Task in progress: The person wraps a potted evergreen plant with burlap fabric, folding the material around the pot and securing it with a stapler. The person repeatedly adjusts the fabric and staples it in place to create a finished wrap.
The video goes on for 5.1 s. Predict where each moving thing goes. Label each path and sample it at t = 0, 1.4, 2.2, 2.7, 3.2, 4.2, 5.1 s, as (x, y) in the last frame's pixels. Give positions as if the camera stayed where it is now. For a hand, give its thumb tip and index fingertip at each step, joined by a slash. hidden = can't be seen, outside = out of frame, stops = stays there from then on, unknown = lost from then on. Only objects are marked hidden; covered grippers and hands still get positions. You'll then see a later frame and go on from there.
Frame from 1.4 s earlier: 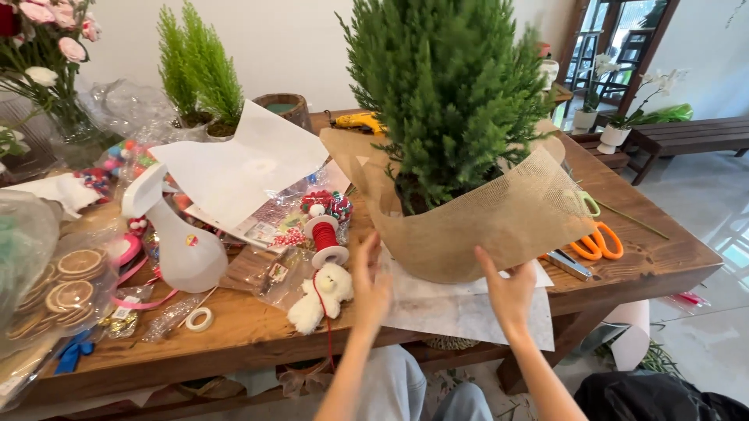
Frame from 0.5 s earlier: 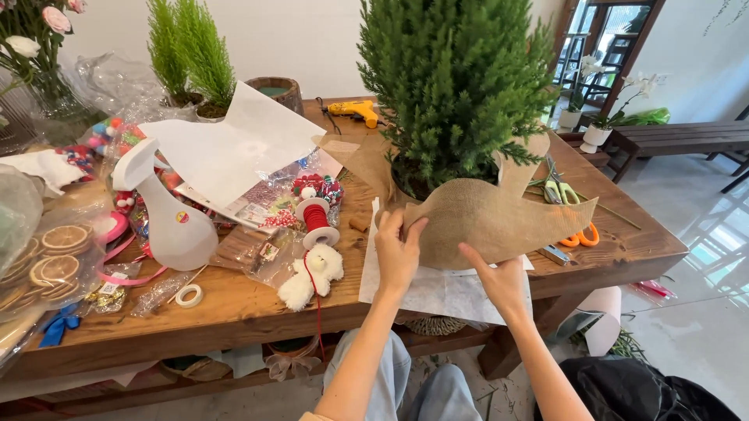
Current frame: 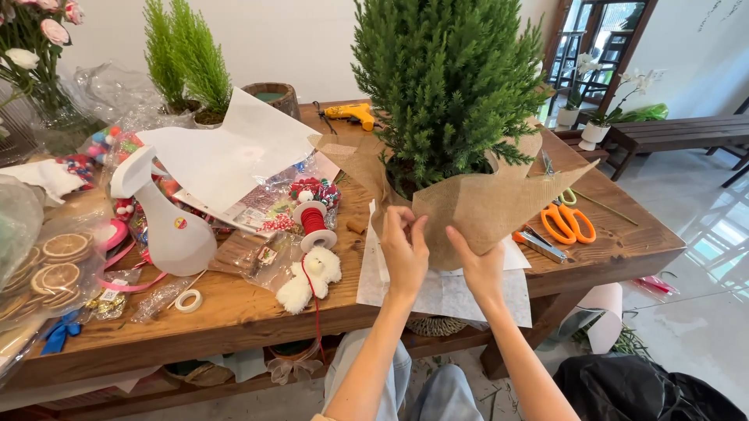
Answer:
burlap fabric sheet: (466, 210) (463, 221) (462, 209) (461, 205) (457, 198) (444, 225) (439, 225)
left hand: (423, 215)/(413, 220) (416, 213)/(412, 211) (425, 213)/(422, 210) (428, 213)/(425, 211) (426, 212)/(423, 208) (385, 219)/(380, 186) (395, 218)/(388, 210)
right hand: (446, 232)/(462, 218) (442, 231)/(514, 233) (437, 209)/(474, 208) (443, 209)/(452, 214) (430, 209)/(431, 208) (456, 235)/(458, 235) (462, 233)/(464, 236)

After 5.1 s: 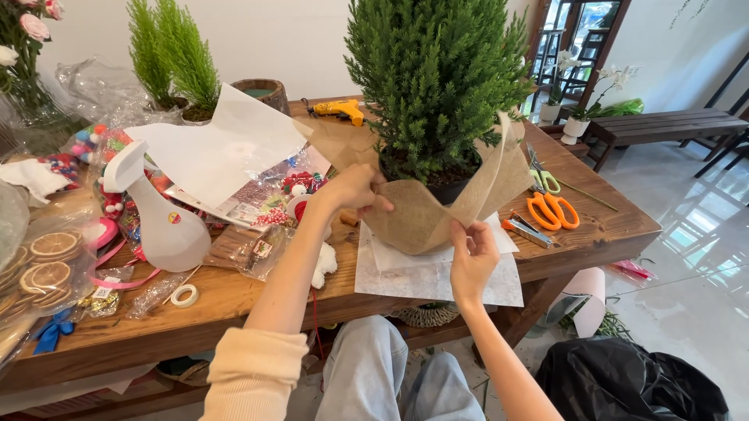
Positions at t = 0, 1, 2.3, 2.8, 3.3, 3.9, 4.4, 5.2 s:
burlap fabric sheet: (433, 215) (451, 215) (459, 199) (458, 196) (460, 194) (453, 194) (460, 194) (458, 198)
left hand: (389, 210)/(383, 202) (409, 197)/(397, 201) (418, 197)/(415, 200) (413, 206)/(402, 212) (438, 206)/(431, 208) (434, 209)/(429, 207) (444, 211)/(431, 215) (420, 200)/(417, 208)
right hand: (456, 222)/(458, 225) (419, 230)/(455, 219) (434, 211)/(452, 201) (430, 211)/(450, 202) (426, 218)/(441, 207) (423, 232)/(436, 207) (419, 217)/(441, 201) (462, 209)/(504, 225)

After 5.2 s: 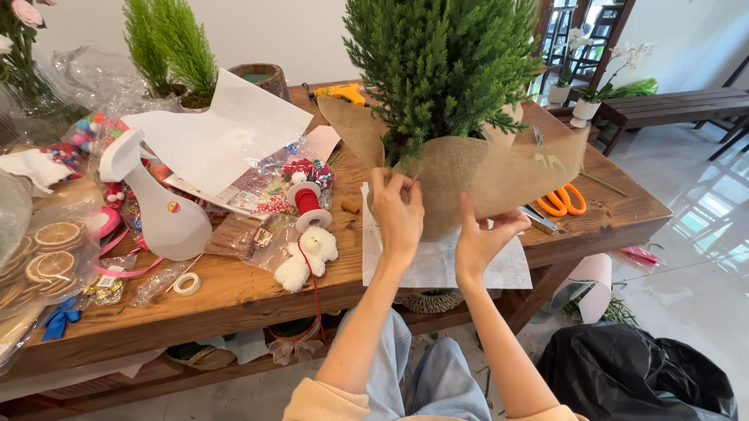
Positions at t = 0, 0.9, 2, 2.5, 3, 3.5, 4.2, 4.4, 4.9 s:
orange and silver stapler: (538, 219) (538, 219) (538, 219) (538, 219) (533, 212) (425, 258) (414, 216) stops
left hand: (417, 184)/(415, 193) (425, 195)/(423, 201) (415, 187)/(418, 187) (414, 180)/(410, 185) (416, 182)/(410, 185) (411, 184)/(405, 183) (414, 183)/(406, 184) (411, 183)/(405, 185) (432, 189)/(405, 179)
right hand: (460, 192)/(503, 208) (419, 203)/(442, 183) (416, 194)/(413, 183) (461, 277)/(450, 274) (519, 209)/(530, 205) (438, 251)/(403, 248) (432, 196)/(408, 195) (436, 191)/(410, 191) (424, 180)/(403, 187)

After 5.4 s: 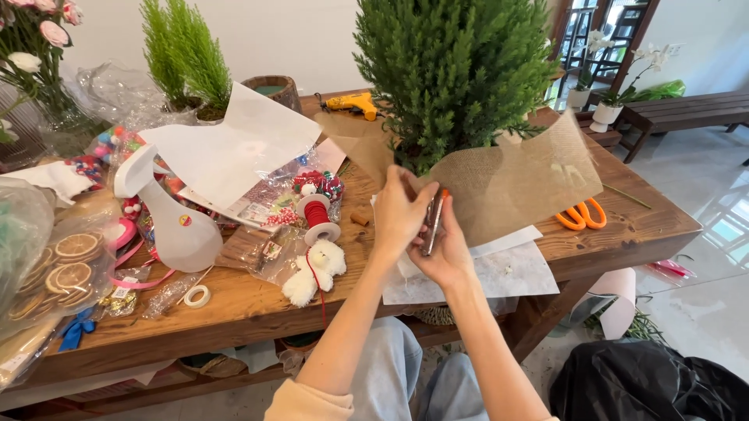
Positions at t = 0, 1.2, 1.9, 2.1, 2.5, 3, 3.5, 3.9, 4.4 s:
potted evergreen plant: (454, 84) (457, 84) (440, 86) (422, 100) (419, 86) stops
burlap fabric sheet: (480, 193) (464, 236) (446, 202) (449, 215) (449, 215) (436, 220) (446, 217) (443, 206) (450, 201)
orange and silver stapler: (433, 221) hidden (547, 245) stops
left hand: (439, 189)/(418, 184) (469, 238)/(386, 207) (392, 186)/(371, 164) (390, 210)/(353, 175) (416, 238)/(373, 183) (406, 244)/(386, 189) (391, 190)/(375, 156) (383, 186)/(382, 184) (381, 195)/(383, 194)
right hand: (447, 196)/(421, 207) (499, 201)/(507, 196) (450, 199)/(477, 186) (458, 203)/(501, 206) (426, 259)/(462, 189) (427, 218)/(428, 196) (419, 214)/(425, 208) (397, 182)/(391, 178) (388, 176)/(381, 175)

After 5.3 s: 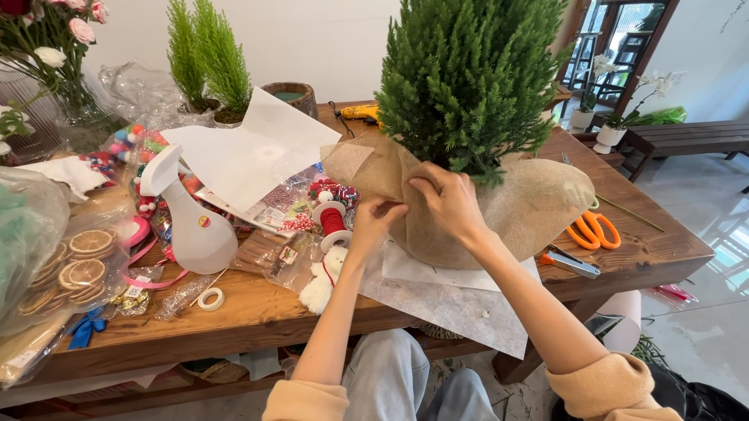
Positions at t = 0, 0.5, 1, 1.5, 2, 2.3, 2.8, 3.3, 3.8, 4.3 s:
orange and silver stapler: (570, 262) (570, 262) (570, 262) (570, 262) (604, 267) (408, 243) (398, 225) (401, 219) (401, 215) (405, 214)
left hand: (411, 205)/(406, 200) (407, 192)/(405, 195) (406, 188)/(401, 187) (409, 184)/(400, 203) (408, 185)/(402, 184) (399, 189)/(394, 182) (401, 187)/(396, 178) (402, 187)/(396, 182) (401, 186)/(391, 188) (422, 200)/(398, 191)
right hand: (414, 179)/(406, 176) (427, 199)/(437, 181) (420, 185)/(417, 181) (575, 245)/(596, 225) (586, 262)/(590, 255) (420, 229)/(385, 232) (416, 208)/(389, 210) (424, 197)/(394, 207) (423, 183)/(394, 199) (407, 190)/(399, 210)

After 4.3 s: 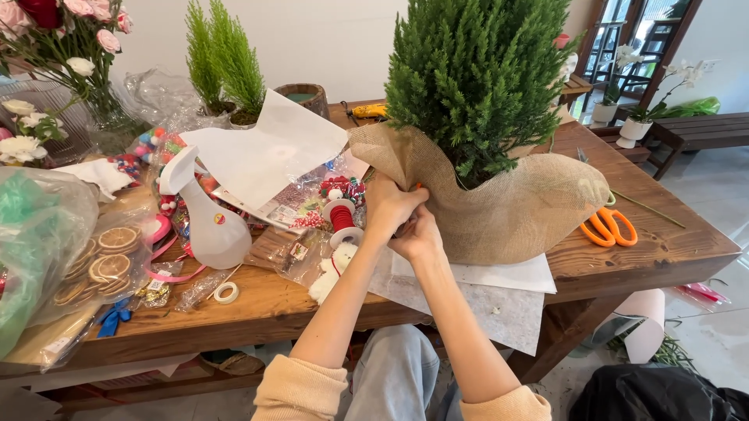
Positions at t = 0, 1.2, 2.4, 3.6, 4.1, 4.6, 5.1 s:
potted evergreen plant: (475, 94) (475, 95) (495, 119) stops
burlap fabric sheet: (486, 216) (460, 210) (473, 244) (462, 241) (469, 247) (462, 252) (459, 240)
orange and silver stapler: (412, 210) (593, 257) stops
left hand: (429, 197)/(406, 188) (466, 237)/(416, 201) (414, 232)/(389, 194) (456, 192)/(444, 196) (464, 212)/(462, 198) (443, 216)/(459, 202) (467, 192)/(454, 196)
right hand: (415, 187)/(407, 207) (508, 195)/(513, 184) (507, 291)/(529, 257) (495, 252)/(498, 244) (496, 256)/(502, 254) (500, 260)/(499, 267) (490, 236)/(493, 244)

